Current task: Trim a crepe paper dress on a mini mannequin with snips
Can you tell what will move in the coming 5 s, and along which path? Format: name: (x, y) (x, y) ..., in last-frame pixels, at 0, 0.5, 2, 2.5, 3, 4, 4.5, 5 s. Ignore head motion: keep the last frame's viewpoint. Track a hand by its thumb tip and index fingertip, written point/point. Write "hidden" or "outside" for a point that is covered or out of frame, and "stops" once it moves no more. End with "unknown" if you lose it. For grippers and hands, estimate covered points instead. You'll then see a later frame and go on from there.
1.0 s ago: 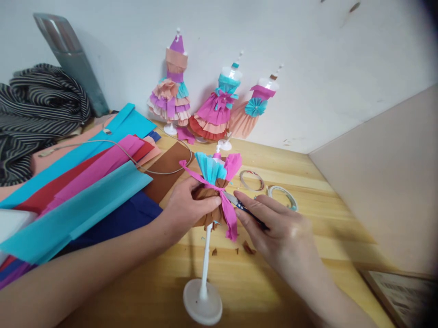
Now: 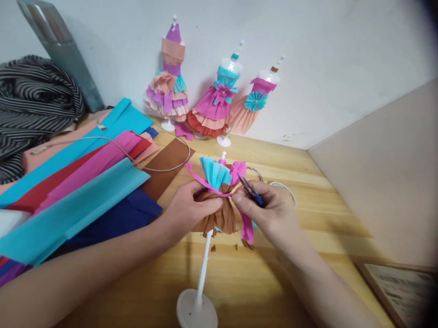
mini mannequin in brown, teal and pink crepe dress: (216, 202) (215, 204) (211, 207) (209, 213) (208, 213) (211, 207) (215, 210) (218, 208)
blue-handled thread snips: (251, 191) (245, 201) (240, 209) (214, 189) (205, 186) (244, 197) (244, 213) (257, 211)
left hand: (226, 200)/(227, 188) (220, 201)/(225, 194) (220, 207)/(221, 197) (222, 208)/(219, 201) (225, 207)/(218, 200) (224, 203)/(221, 200) (228, 208)/(227, 199) (228, 206)/(229, 197)
right hand: (232, 194)/(241, 208) (222, 204)/(233, 216) (231, 201)/(215, 189) (215, 192)/(210, 193) (213, 191)/(208, 194) (227, 196)/(227, 198) (230, 209)/(222, 208) (235, 207)/(231, 211)

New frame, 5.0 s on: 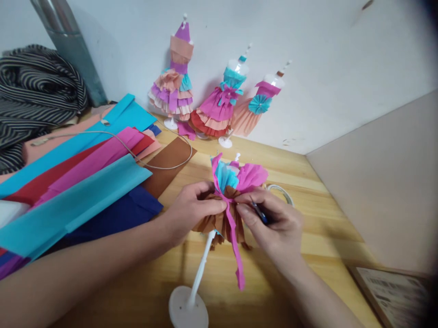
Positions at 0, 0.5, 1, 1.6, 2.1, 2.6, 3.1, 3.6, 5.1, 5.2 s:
mini mannequin in brown, teal and pink crepe dress: (221, 207) (219, 212) (219, 211) (221, 208) (216, 204) (216, 204) (211, 201) (209, 200) (207, 205) (208, 206)
blue-handled thread snips: (259, 211) (235, 203) (238, 217) (249, 241) (278, 210) (254, 205) (244, 200) (245, 210) (256, 223) (261, 210)
left hand: (232, 205)/(231, 197) (221, 213)/(226, 204) (236, 216)/(228, 204) (234, 201)/(232, 198) (225, 198)/(222, 198) (227, 197)/(223, 197) (218, 194)/(218, 194) (215, 191)/(216, 195) (218, 197)/(216, 197) (219, 195)/(218, 197)
right hand: (237, 206)/(234, 210) (228, 199)/(222, 196) (226, 211)/(228, 216) (243, 229)/(226, 217) (254, 205)/(243, 207) (247, 206)/(244, 202) (237, 200)/(239, 204) (237, 218)/(233, 208) (238, 222)/(236, 220) (259, 223)/(241, 214)

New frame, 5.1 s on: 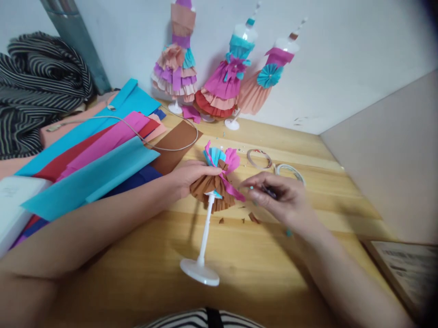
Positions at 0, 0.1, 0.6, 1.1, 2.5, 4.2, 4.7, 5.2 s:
mini mannequin in brown, teal and pink crepe dress: (215, 180) (216, 180) (296, 223) (265, 287) hidden (229, 269) (231, 271) (222, 264)
blue-handled thread snips: (266, 190) (271, 176) (293, 198) (271, 218) (294, 248) (290, 256) (288, 255) (296, 254)
left hand: (225, 171)/(224, 172) (227, 169)/(226, 171) (354, 233)/(330, 190) (257, 326)/(274, 316) unknown
right hand: (247, 191)/(244, 191) (269, 186)/(250, 184) (294, 187)/(269, 191) (271, 219)/(258, 229) (302, 252)/(274, 256) (296, 265)/(279, 269) (296, 264)/(276, 264) (310, 265)/(299, 265)

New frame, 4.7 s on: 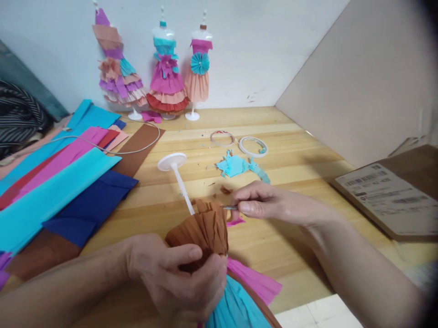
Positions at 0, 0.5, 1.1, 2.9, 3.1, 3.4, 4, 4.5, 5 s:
blue-handled thread snips: (237, 208) (240, 202) (239, 204) (232, 206) (232, 205) (240, 206) (238, 202) (249, 206) (238, 206)
left hand: (200, 270)/(205, 264) (184, 269)/(190, 271) (201, 272)/(211, 281) (197, 270)/(201, 275) (192, 267)/(206, 270) (195, 257)/(213, 262) (203, 271)/(214, 271) stops
right hand: (236, 209)/(237, 222) (243, 204)/(252, 214) (239, 205)/(248, 212) (229, 205)/(239, 212) (230, 205)/(243, 212) (239, 206)/(248, 211) (238, 203)/(249, 211) (252, 209)/(259, 212) (236, 209)/(249, 213)

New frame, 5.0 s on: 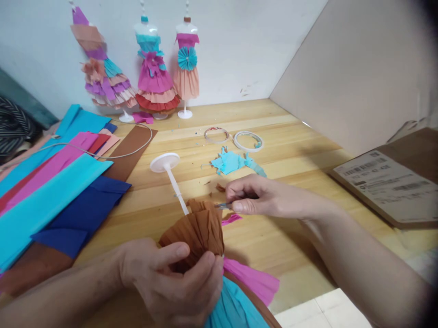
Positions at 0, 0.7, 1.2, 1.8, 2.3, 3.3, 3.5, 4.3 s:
blue-handled thread snips: (231, 206) (228, 211) (226, 211) (230, 209) (225, 210) (222, 211) (222, 210) (230, 209)
left hand: (202, 273)/(210, 272) (202, 282)/(214, 280) (203, 287)/(214, 278) (205, 295)/(217, 278) (204, 298)/(221, 281) stops
right hand: (228, 210)/(244, 211) (225, 215)/(237, 216) (223, 213)/(239, 216) (228, 212)/(243, 213) (221, 213)/(238, 217) (218, 215)/(231, 217) (217, 216)/(230, 217) (228, 211)/(241, 217)

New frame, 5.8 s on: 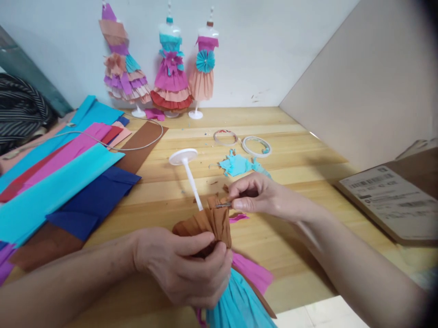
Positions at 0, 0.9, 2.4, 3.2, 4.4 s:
blue-handled thread snips: (231, 204) (229, 205) (228, 202) (222, 195) (225, 204)
right hand: (228, 207)/(236, 212) (225, 209)/(235, 212) (226, 205)/(235, 209) (225, 195)/(230, 200) (220, 209)/(231, 212)

